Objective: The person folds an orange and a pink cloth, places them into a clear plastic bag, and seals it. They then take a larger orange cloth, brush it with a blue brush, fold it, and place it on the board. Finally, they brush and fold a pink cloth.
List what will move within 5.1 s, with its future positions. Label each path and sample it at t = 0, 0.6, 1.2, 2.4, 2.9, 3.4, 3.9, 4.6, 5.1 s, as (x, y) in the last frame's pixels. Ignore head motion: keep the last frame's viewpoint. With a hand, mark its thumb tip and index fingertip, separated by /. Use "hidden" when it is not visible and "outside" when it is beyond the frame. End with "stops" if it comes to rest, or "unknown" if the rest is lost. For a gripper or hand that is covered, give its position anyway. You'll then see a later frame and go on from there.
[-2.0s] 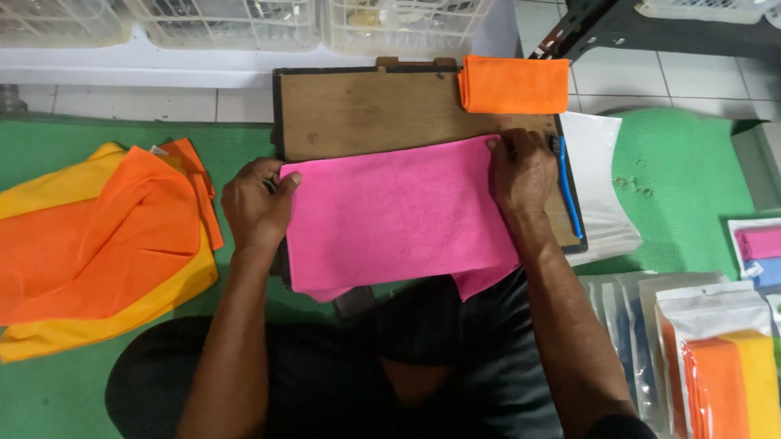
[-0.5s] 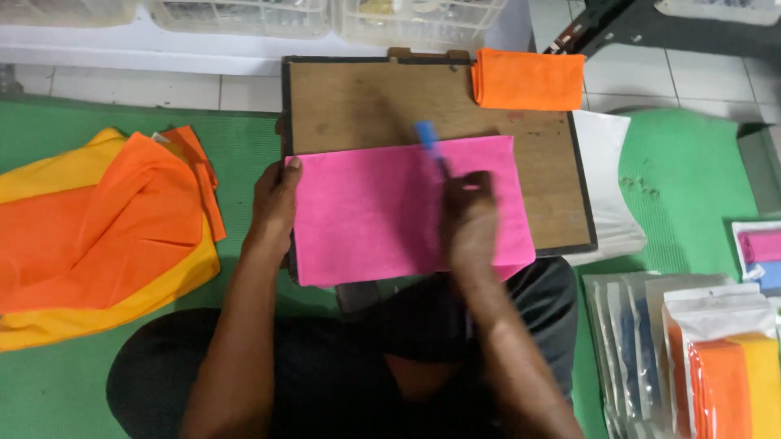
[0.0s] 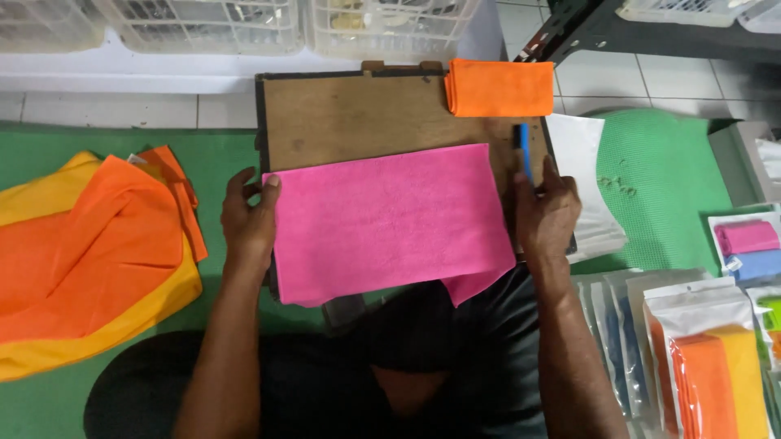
pink cloth: (388, 224) (387, 228) (398, 204) (392, 204) stops
blue brush: (526, 162) (480, 140) (433, 97) (489, 150) (522, 171) (499, 176) (462, 190) (550, 198) (514, 197)
left hand: (274, 176)/(256, 170) (269, 184)/(262, 187) (297, 149)/(287, 112) (310, 183)/(299, 141) stops
right hand: (505, 179)/(535, 162) (469, 166)/(481, 162) (438, 130)/(433, 99) (488, 194)/(491, 171) (507, 196)/(497, 153) (503, 216)/(504, 190) (473, 217)/(473, 216) (537, 225)/(534, 216) (513, 232)/(518, 214)

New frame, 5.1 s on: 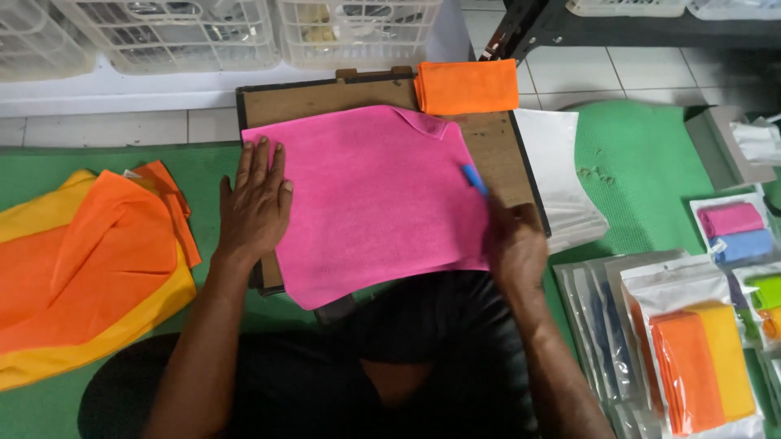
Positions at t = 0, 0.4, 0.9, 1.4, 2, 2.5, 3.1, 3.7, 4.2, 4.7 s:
pink cloth: (367, 201) (367, 208) (374, 184) (367, 173) (371, 180) (370, 176) (368, 171) (371, 174) (340, 162) (316, 163)
blue brush: (484, 191) (426, 132) (452, 44) (355, 188) (409, 192) (372, 215) (448, 221) (551, 242) (291, 231) (232, 74)
left hand: (288, 185)/(281, 147) (271, 148)/(261, 121) (242, 98)/(252, 96) (313, 202)/(301, 163) (316, 204)/(303, 165) (318, 205)/(305, 165) (315, 205)/(300, 167) (317, 207)/(299, 168) (297, 295)/(283, 247) (288, 288)/(277, 252)
right hand: (485, 224)/(490, 207) (442, 147)/(441, 115) (460, 80)/(457, 71) (408, 223)/(397, 207) (448, 228)/(439, 211) (408, 254)/(399, 227) (465, 267)/(456, 240) (551, 276)/(545, 246) (342, 231)/(294, 219) (262, 84)/(230, 79)

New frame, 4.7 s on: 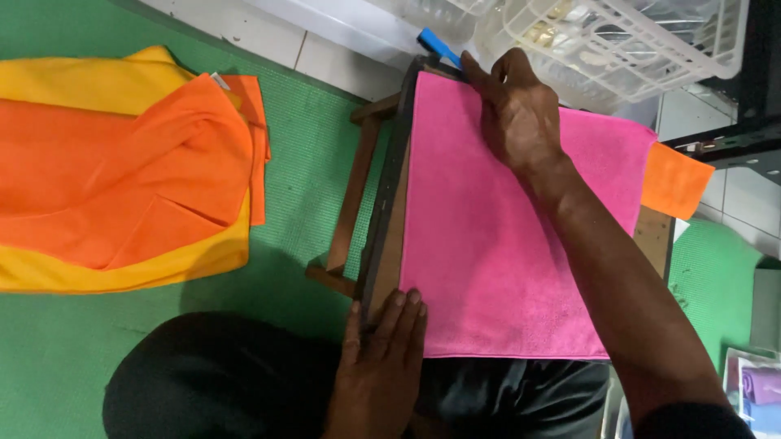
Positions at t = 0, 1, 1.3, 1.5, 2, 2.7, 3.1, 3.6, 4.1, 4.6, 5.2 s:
pink cloth: (512, 226) (524, 216) (529, 220) (530, 232) (559, 258) (694, 411) outside (539, 298) (547, 296) (532, 290) (530, 287)
blue brush: (458, 61) (446, 216) (447, 161) (449, 56) (426, 334) outside outside (707, 223) (485, 242) (654, 276) (615, 262)
left hand: (416, 352)/(421, 306) (412, 356)/(425, 302) (409, 357)/(424, 302) (404, 359)/(425, 308) (387, 332)/(429, 313) (496, 313)/(495, 301) outside (445, 221)/(436, 220) (454, 248)/(451, 206) (440, 241)/(448, 198) (442, 239)/(448, 194)
right hand: (484, 90)/(453, 67) (475, 220)/(464, 217) (463, 159)/(463, 164) (474, 86)/(452, 50) (429, 382)/(444, 334) outside outside (675, 240)/(679, 245) (488, 284)/(489, 250) (653, 322)/(628, 296) (603, 302)/(611, 270)

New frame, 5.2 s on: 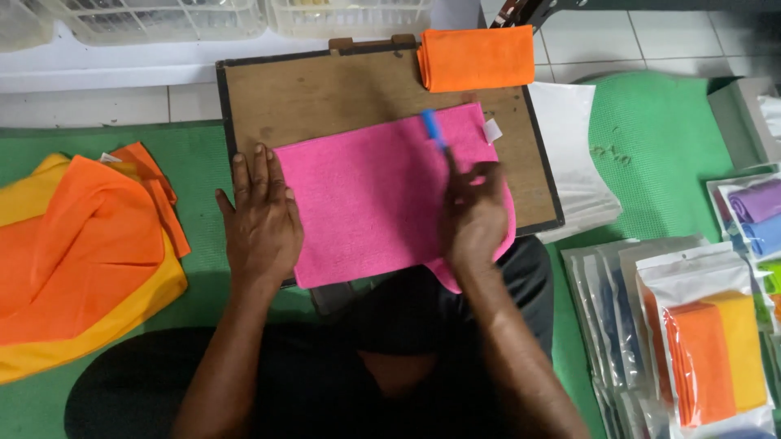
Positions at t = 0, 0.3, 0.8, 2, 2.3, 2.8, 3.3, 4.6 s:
pink cloth: (393, 201) (394, 195) (399, 188) (397, 200) (393, 187) (390, 177) (384, 182) (387, 176)
blue brush: (442, 144) (416, 159) (365, 189) (497, 112) (520, 85) (431, 111) (512, 134) (360, 188)
left hand: (287, 194)/(271, 154) (288, 193)/(272, 152) (290, 192)/(275, 150) (292, 165)/(281, 155) (271, 137)/(263, 133) (320, 170)/(304, 124) (323, 187)/(304, 145) (322, 189)/(304, 147)
right hand: (451, 184)/(443, 153) (432, 198)/(424, 188) (397, 236)/(387, 201) (484, 143)/(503, 143) (509, 115)/(518, 122) (443, 146)/(436, 114) (492, 154)/(504, 144) (400, 209)/(395, 203)

